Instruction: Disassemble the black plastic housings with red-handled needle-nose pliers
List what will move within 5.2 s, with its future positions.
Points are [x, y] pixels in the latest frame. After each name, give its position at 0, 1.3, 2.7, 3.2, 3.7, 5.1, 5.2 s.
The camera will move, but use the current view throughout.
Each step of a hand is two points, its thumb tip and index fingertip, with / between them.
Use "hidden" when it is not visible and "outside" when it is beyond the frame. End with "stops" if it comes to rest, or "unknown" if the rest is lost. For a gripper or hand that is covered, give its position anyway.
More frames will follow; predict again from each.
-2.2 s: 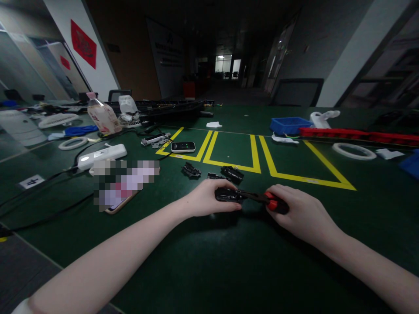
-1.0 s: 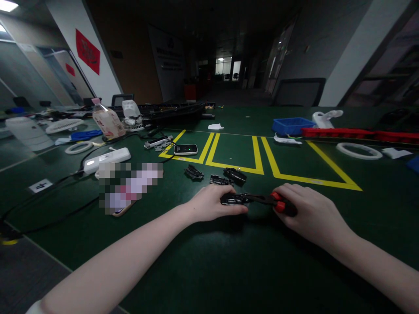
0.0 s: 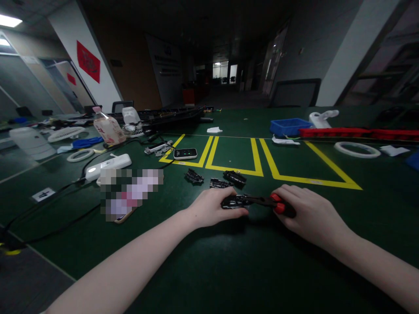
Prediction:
left hand: [249, 213]/[239, 205] [247, 212]/[243, 199] [247, 209]/[242, 198] [247, 208]/[242, 199] [246, 209]/[243, 191] [247, 211]/[243, 196] [247, 212]/[243, 196]

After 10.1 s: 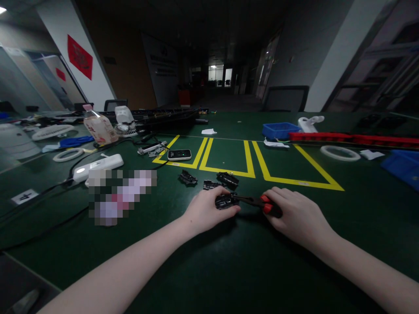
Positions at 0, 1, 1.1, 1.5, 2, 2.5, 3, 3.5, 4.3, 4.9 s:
left hand: [240, 209]/[233, 197] [240, 211]/[233, 187] [240, 211]/[231, 186] [239, 210]/[232, 191] [241, 207]/[234, 200] [240, 211]/[231, 192] stops

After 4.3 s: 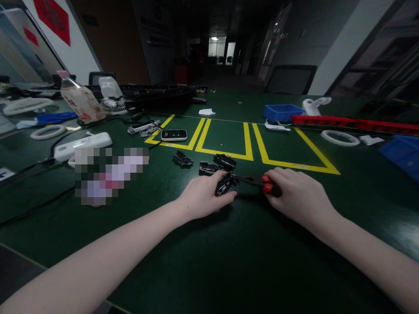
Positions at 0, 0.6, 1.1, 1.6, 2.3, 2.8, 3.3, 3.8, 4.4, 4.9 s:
right hand: [266, 189]/[263, 181] [263, 192]/[262, 186] [263, 192]/[261, 184] [257, 190]/[259, 179] [248, 189]/[259, 186] [248, 188]/[259, 187] [252, 190]/[262, 185] [261, 191]/[260, 184] stops

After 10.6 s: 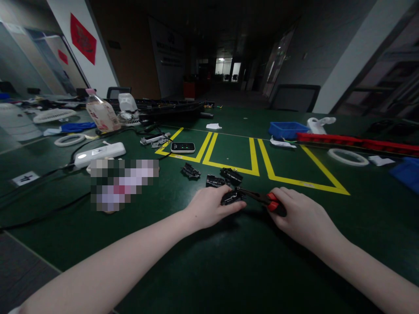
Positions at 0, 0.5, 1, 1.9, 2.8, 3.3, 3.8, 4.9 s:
red-handled needle-nose pliers: [268, 201] [270, 200] [268, 203] [273, 196] [273, 196] [278, 194] [275, 193] [267, 206]
black plastic housing: [231, 197] [232, 197] [230, 196] [235, 200] [233, 211] [233, 211] hidden [228, 215]
left hand: [247, 202]/[234, 200] [246, 204]/[232, 199] [244, 203]/[233, 196] [246, 208]/[238, 198] [244, 232]/[255, 208] unknown
right hand: [269, 208]/[266, 198] [271, 207]/[267, 195] [263, 209]/[266, 207] [266, 203]/[267, 192] [264, 203]/[264, 186] [264, 198]/[262, 182] [267, 197]/[264, 184] [270, 204]/[263, 200]

